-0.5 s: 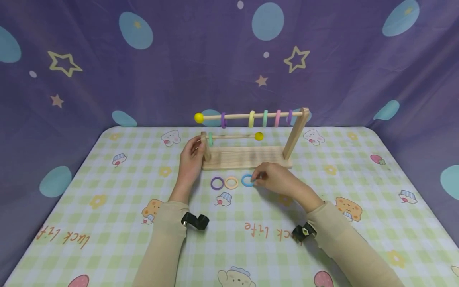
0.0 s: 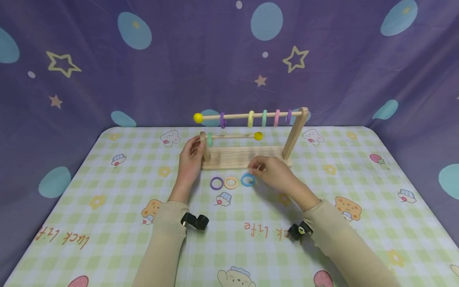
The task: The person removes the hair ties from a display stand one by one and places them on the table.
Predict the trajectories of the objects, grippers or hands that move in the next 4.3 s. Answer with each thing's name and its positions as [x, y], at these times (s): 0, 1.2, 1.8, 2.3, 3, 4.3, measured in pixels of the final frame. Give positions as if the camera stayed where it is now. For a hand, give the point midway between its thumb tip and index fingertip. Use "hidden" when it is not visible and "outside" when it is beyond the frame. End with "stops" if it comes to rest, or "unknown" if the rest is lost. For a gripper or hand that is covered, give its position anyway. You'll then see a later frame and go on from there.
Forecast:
right hand: [241, 170] [220, 157] [213, 151] [209, 146] [203, 145] [207, 146]

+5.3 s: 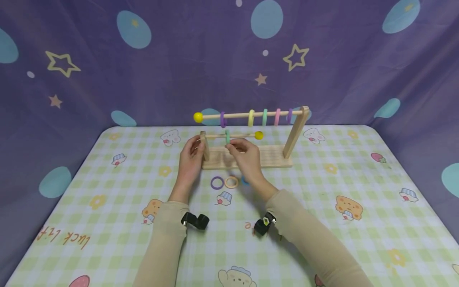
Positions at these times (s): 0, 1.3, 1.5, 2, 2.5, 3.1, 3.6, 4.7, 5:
mint green hair tie: [227, 137] [248, 136] [250, 136] [256, 137] [259, 136] [266, 136] [268, 140] [267, 159] [270, 164]
right hand: [219, 144] [241, 142] [243, 142] [248, 143] [252, 142] [258, 143] [261, 147] [265, 165] [268, 169]

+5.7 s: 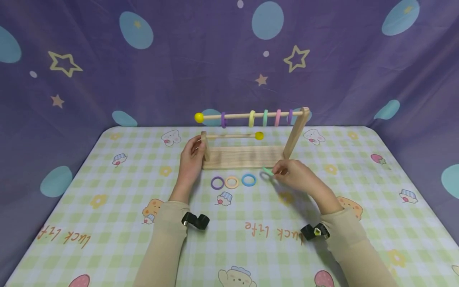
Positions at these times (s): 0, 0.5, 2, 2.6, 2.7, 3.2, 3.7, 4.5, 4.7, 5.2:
mint green hair tie: [268, 171] [267, 174] [265, 180] stops
right hand: [266, 176] [266, 177] [264, 168] [268, 155] [269, 153] [279, 145] [290, 139] [297, 135] [295, 134] [290, 130]

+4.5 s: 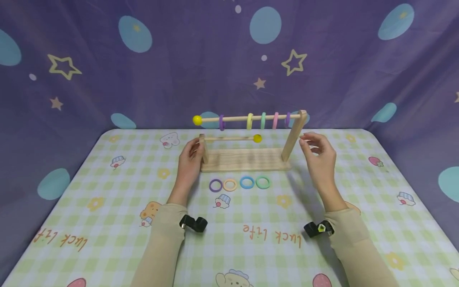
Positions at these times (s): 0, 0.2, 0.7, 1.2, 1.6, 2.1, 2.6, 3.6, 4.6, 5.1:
purple hair tie: [222, 123] [222, 123] [222, 123] [222, 123] [222, 123] [222, 123] [222, 123] [220, 122] [218, 122] [209, 121]
left hand: [193, 141] [192, 141] [193, 141] [191, 139] [186, 133] [194, 134] [206, 133] [213, 126] [211, 127] [202, 126]
right hand: [295, 137] [293, 136] [287, 132] stops

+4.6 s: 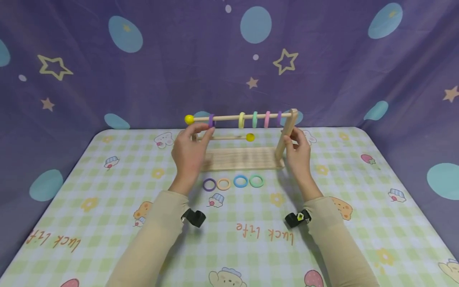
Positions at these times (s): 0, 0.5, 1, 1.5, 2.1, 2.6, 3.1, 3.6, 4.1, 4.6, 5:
purple hair tie: [211, 122] [202, 120] [192, 120] [190, 119] [185, 122] [187, 129] [199, 137] [216, 147] [233, 164] [245, 174] [252, 179]
left hand: [203, 127] [194, 126] [184, 126] [182, 124] [178, 128] [180, 134] [190, 143] [206, 155] [221, 170] [233, 178] [240, 184]

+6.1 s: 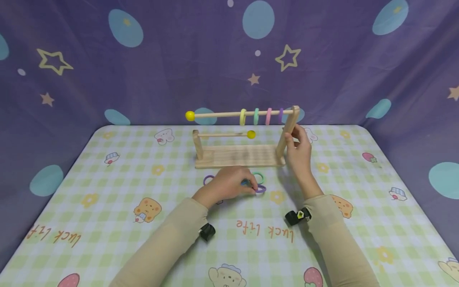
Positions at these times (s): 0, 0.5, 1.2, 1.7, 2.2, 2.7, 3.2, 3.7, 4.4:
left hand: [248, 193] [248, 194] [245, 168] [238, 152] [233, 137] [230, 127] [232, 122] [234, 121] [230, 121]

